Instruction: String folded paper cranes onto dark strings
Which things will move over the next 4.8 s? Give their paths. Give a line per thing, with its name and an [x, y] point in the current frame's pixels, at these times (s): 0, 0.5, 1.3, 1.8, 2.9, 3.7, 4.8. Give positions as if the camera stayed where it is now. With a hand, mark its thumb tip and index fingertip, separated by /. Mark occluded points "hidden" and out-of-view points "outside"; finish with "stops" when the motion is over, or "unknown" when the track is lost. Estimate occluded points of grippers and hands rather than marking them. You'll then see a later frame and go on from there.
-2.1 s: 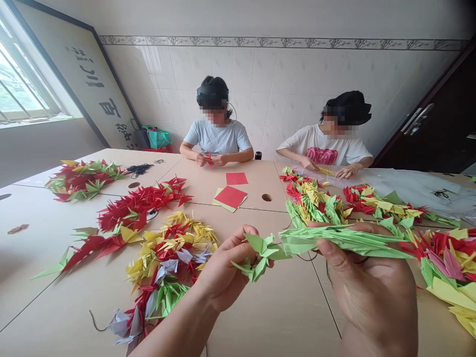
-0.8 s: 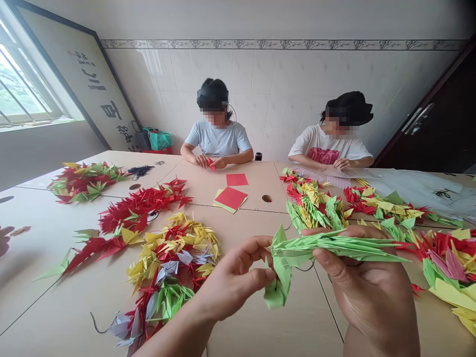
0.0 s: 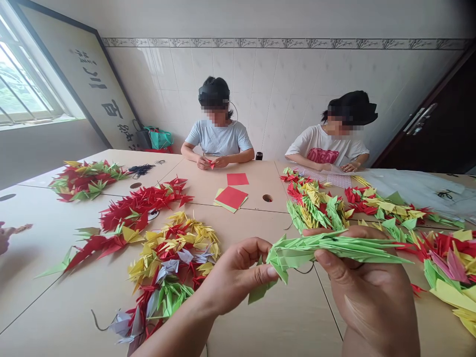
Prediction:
string of green paper cranes: [320, 252] [318, 256] [303, 256] [294, 246] [283, 254] [281, 257] [279, 257]
left hand: [282, 270]/[275, 265] [272, 259]/[268, 267] [276, 270]/[273, 271] [276, 260]/[273, 263] [279, 263]/[270, 270] [283, 273]/[267, 283] [279, 266]/[271, 272]
right hand: [317, 247]/[342, 236] [318, 254]/[343, 246] [294, 254]/[312, 249] [287, 248]/[298, 236] [282, 253]/[280, 264] [295, 238]/[286, 237] [285, 245]/[284, 254]

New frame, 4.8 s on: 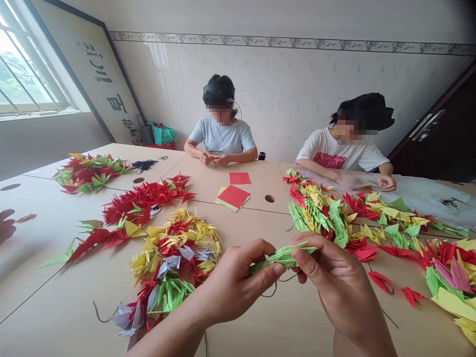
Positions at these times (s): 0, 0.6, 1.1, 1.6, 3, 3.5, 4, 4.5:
string of green paper cranes: [284, 258] [283, 248] [277, 247] [272, 252] [323, 248] [312, 249] [300, 241] [310, 248]
left hand: [285, 267]/[276, 272] [277, 255]/[269, 266] [269, 261]/[272, 260] [258, 283]/[254, 233] [298, 277]/[295, 274] [301, 291]/[298, 273] [284, 270]/[285, 237] [281, 273]/[279, 238]
right hand: [292, 246]/[290, 255] [295, 255]/[276, 235] [280, 249]/[264, 260] [279, 250]/[263, 262] [345, 238]/[317, 245] [331, 239]/[310, 248] [314, 235]/[292, 240] [329, 244]/[298, 246]

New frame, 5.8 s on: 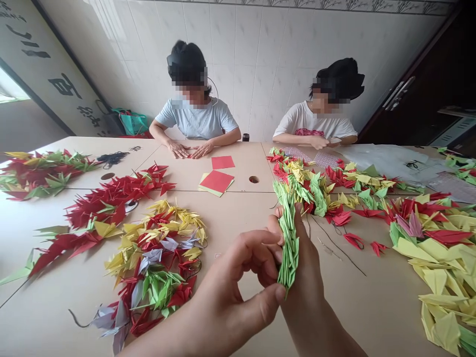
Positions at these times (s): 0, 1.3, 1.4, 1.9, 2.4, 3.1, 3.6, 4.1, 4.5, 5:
string of green paper cranes: [288, 243] [273, 244] [271, 246] [261, 247] [250, 251] [240, 269] [235, 252] [233, 237] [228, 239] [233, 237]
left hand: [286, 293]/[286, 251] [285, 310]/[278, 269] [286, 312]/[276, 265] [282, 311]/[263, 253] [272, 297]/[247, 229] [227, 224]/[239, 217] [224, 215]/[239, 203] [229, 219]/[242, 215] [228, 209]/[241, 218] [238, 214]/[246, 229]
right hand: [296, 201]/[276, 223] [284, 204]/[263, 233] [283, 205]/[262, 237] [273, 215]/[255, 241] [259, 221]/[250, 254] [238, 226]/[228, 263] [233, 226]/[232, 248] [250, 228]/[256, 206] [244, 224]/[241, 217] [249, 224]/[251, 239]

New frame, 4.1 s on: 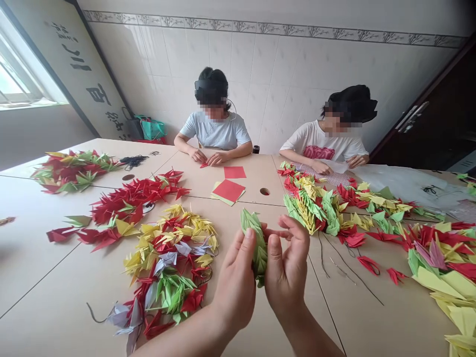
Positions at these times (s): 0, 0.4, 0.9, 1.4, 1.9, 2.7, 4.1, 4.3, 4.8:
string of green paper cranes: [255, 246] [251, 247] [256, 246] [265, 260] [268, 262] [287, 250] [332, 266] [300, 274] [290, 272]
left hand: [254, 228]/[263, 225] [251, 219]/[262, 228] [261, 224]/[267, 240] [276, 242]/[280, 261] [279, 249]/[278, 265] [282, 273]/[281, 268] [282, 291]/[282, 265] [300, 305]/[300, 252] [300, 301]/[296, 275]
right hand: [272, 239]/[278, 219] [267, 235]/[262, 227] [272, 235]/[272, 250] [314, 222]/[320, 227] [325, 220]/[332, 230] [365, 222]/[374, 239] [469, 259]/[453, 280] [374, 246]/[378, 263] [375, 237]/[381, 251]

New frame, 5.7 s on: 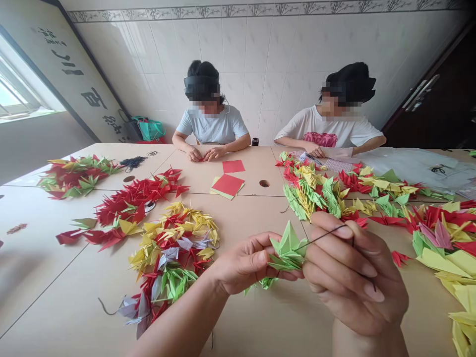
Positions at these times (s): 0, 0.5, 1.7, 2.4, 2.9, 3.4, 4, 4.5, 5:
string of green paper cranes: [283, 258] [275, 260] [277, 256] [271, 249] [270, 247] [269, 243] [276, 243] [273, 241] [271, 242]
left hand: [267, 254]/[289, 248] [281, 260]/[273, 252] [270, 260]/[266, 253] [264, 249]/[261, 244] [271, 249]/[260, 242] [268, 247]/[256, 231] [268, 247]/[258, 225] [270, 254]/[261, 235] [250, 233]/[246, 222]
right hand: [347, 224]/[350, 242] [353, 222]/[357, 239] [309, 231]/[303, 221] [296, 241]/[298, 251] [307, 242]/[303, 250] [297, 245]/[297, 237] [285, 235]/[290, 237] [284, 235]/[275, 234] [288, 237]/[278, 235]

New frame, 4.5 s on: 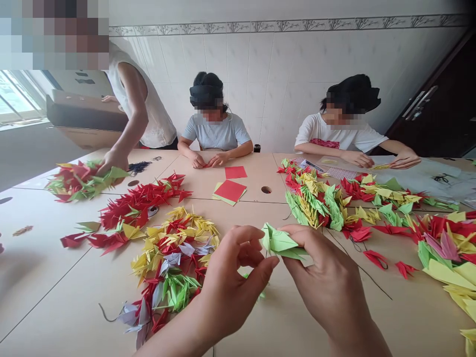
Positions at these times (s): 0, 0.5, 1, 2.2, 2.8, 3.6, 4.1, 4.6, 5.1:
string of green paper cranes: [277, 248] [274, 249] [277, 251] [259, 254] [260, 267] [260, 261] [268, 270] [255, 321] [276, 303]
left hand: [273, 261]/[265, 242] [254, 239]/[249, 229] [276, 266]/[274, 229] [266, 247]/[269, 237] [275, 265]/[274, 251] [283, 260]/[276, 251] [280, 252]/[282, 251] [268, 243]/[267, 252] [255, 331]/[259, 289]
right hand: [287, 243]/[278, 242] [291, 244]/[281, 242] [281, 248]/[283, 246] [324, 234]/[319, 249] [411, 220]/[413, 226] [315, 232]/[308, 249] [409, 226]/[389, 230] [367, 215]/[364, 223] [363, 296]/[358, 281]

